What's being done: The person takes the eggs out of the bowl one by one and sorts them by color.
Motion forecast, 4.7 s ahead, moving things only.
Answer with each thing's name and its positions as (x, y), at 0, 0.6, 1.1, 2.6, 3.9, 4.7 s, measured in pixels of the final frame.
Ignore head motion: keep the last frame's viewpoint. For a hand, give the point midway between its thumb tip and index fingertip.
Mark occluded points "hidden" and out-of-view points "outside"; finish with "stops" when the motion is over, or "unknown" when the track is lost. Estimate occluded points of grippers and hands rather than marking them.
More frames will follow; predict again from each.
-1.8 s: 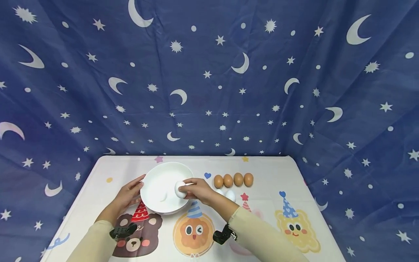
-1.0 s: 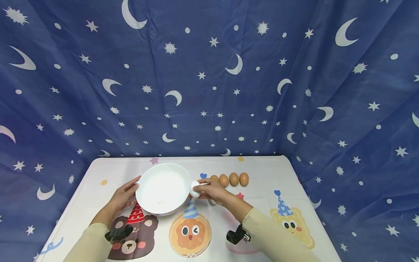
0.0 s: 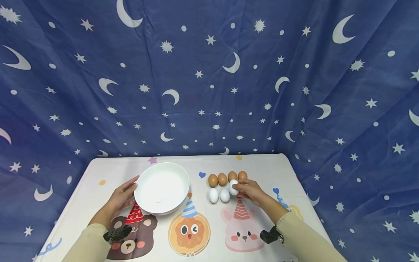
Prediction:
right hand: (233, 184) (236, 191) (235, 192) (166, 184) (159, 188) (159, 191)

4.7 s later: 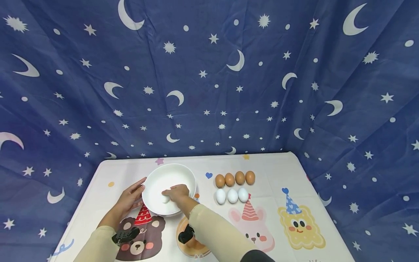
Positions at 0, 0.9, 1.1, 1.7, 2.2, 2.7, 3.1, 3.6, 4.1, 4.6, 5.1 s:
white egg: (164, 198) (164, 198) (164, 198) (164, 198) (164, 198) (158, 197) (161, 195) (164, 194) (178, 195) (209, 188) (240, 185)
right hand: (166, 192) (163, 190) (162, 190) (161, 189) (159, 190) (159, 190) (161, 190) (165, 190) (178, 190) (207, 184) (240, 181)

